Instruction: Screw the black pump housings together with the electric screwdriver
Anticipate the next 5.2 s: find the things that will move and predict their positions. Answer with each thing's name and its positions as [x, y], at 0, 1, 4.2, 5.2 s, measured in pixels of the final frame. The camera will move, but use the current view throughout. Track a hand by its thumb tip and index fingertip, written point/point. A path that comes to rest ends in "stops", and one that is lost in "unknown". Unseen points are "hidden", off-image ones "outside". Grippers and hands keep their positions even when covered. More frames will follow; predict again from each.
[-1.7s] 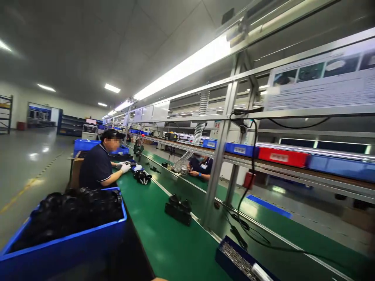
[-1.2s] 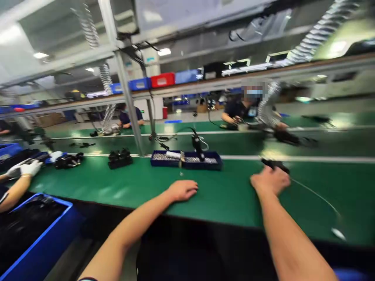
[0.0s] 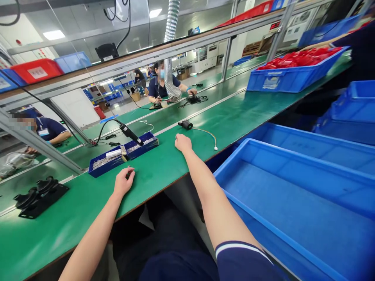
black pump housing: [52, 192] [52, 192] [134, 169] [129, 177]
left hand: [134, 173]/[134, 171] [144, 181]/[148, 182] [136, 167]/[136, 163] [120, 176]/[123, 177]
right hand: [174, 141]/[176, 139] [160, 151]/[160, 150] [136, 163]/[137, 162] [139, 171]/[135, 168]

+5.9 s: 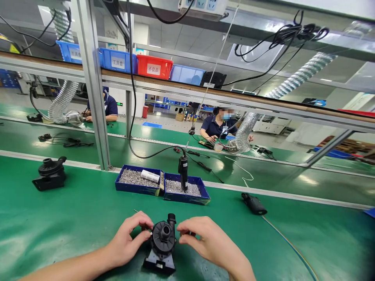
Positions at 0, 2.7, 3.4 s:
black pump housing: [162, 244] hidden [163, 223]
left hand: [150, 229]/[151, 230] [138, 226]/[146, 211] [143, 226]/[148, 202]

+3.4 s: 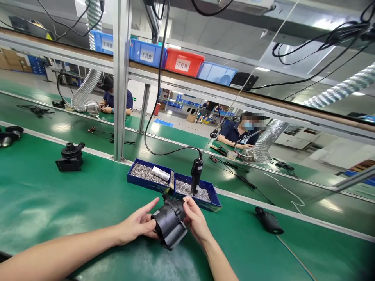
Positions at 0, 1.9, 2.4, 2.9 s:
black pump housing: [170, 222] hidden hidden [187, 223]
black electric screwdriver: [196, 175] [243, 177] [258, 181] [224, 182]
left hand: [154, 222]/[157, 198] [184, 189]/[189, 185] unknown
right hand: [185, 202]/[185, 207] [253, 160]/[247, 161] [255, 166]/[261, 165] [225, 166]/[223, 166]

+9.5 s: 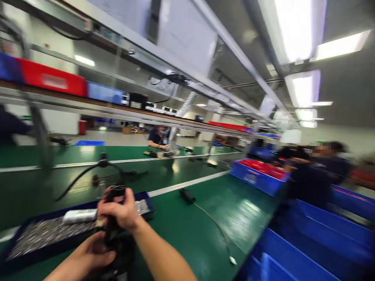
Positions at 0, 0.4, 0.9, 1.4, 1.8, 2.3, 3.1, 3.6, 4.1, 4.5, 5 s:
black pump housing: [119, 258] [115, 262] [113, 263] [114, 262] [115, 263] [119, 261] [119, 261] [119, 261] [123, 262] [123, 264] [125, 264]
black electric screwdriver: [114, 212] [111, 211] [107, 212] [106, 212] [106, 213] [113, 209] [121, 207] [124, 209] [120, 205] [122, 205] [124, 209]
left hand: [122, 230]/[118, 233] [112, 260]/[107, 242] [111, 264]/[105, 243] [111, 264]/[106, 242] [111, 264]/[107, 241] [78, 262]/[94, 247] [82, 265]/[97, 251] [99, 256]/[99, 246] [121, 242]/[102, 247] [115, 254]/[106, 243] [124, 258]/[112, 247]
right hand: [90, 210]/[103, 201] [103, 206]/[109, 201] [99, 207]/[106, 201] [95, 210]/[104, 203] [94, 215]/[101, 206] [94, 205]/[103, 198] [103, 202]/[112, 193] [106, 199]/[117, 191] [105, 192]/[118, 187] [107, 193]/[118, 187] [115, 203]/[122, 195]

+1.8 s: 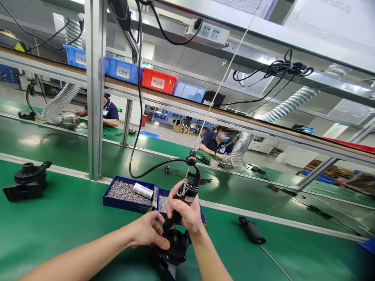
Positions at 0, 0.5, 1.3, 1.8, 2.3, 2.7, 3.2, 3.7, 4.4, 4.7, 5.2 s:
black pump housing: [172, 251] [176, 252] [176, 252] [176, 252] [179, 256] [181, 259] [185, 262] [184, 261] [186, 260] [189, 259] [192, 261]
black electric screwdriver: [180, 205] [183, 204] [192, 207] [194, 209] [197, 206] [198, 206] [197, 211] [195, 213] [193, 212] [197, 219] [192, 220]
left hand: [169, 249]/[163, 225] [142, 226]/[154, 223] [143, 230]/[153, 227] [156, 232]/[157, 225] [175, 235]/[158, 227] [171, 243]/[162, 225] [182, 254]/[167, 233] [180, 255]/[168, 235] [180, 254]/[171, 234] [183, 253]/[171, 230] [184, 251]/[171, 233]
right hand: [171, 201]/[175, 196] [170, 193]/[174, 188] [178, 194]/[182, 188] [180, 192]/[185, 188] [187, 187]/[194, 186] [186, 188]/[192, 186] [189, 200]/[194, 195] [188, 204]/[193, 197] [181, 196]/[188, 194] [182, 216]/[187, 206] [173, 208]/[182, 202]

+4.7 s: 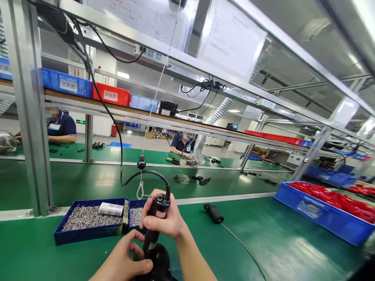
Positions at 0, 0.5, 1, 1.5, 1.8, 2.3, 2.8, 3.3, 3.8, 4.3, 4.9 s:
black pump housing: [157, 266] [158, 266] [161, 265] [149, 262] [149, 261] [148, 261] [149, 261] [149, 262] [148, 262] [148, 259] [153, 246]
black electric screwdriver: [156, 222] [153, 225] [157, 222] [151, 215] [150, 215] [151, 215] [149, 215] [148, 214] [148, 214] [149, 212] [147, 221]
left hand: [153, 262]/[143, 243] [153, 259]/[143, 247] [159, 263]/[149, 253] [147, 249]/[137, 239] [147, 249]/[136, 239] [146, 249]/[138, 242] [147, 249]/[137, 241] [145, 261]/[137, 241] [144, 261]/[138, 241] [144, 259]/[137, 240] [146, 252]/[138, 241]
right hand: [141, 224]/[147, 212] [133, 219]/[142, 210] [143, 220]/[150, 203] [150, 204]/[143, 198] [161, 202]/[142, 193] [150, 205]/[144, 199] [142, 202]/[141, 200] [145, 199]/[144, 200] [149, 205]/[144, 203] [146, 200]/[144, 200] [161, 200]/[141, 193]

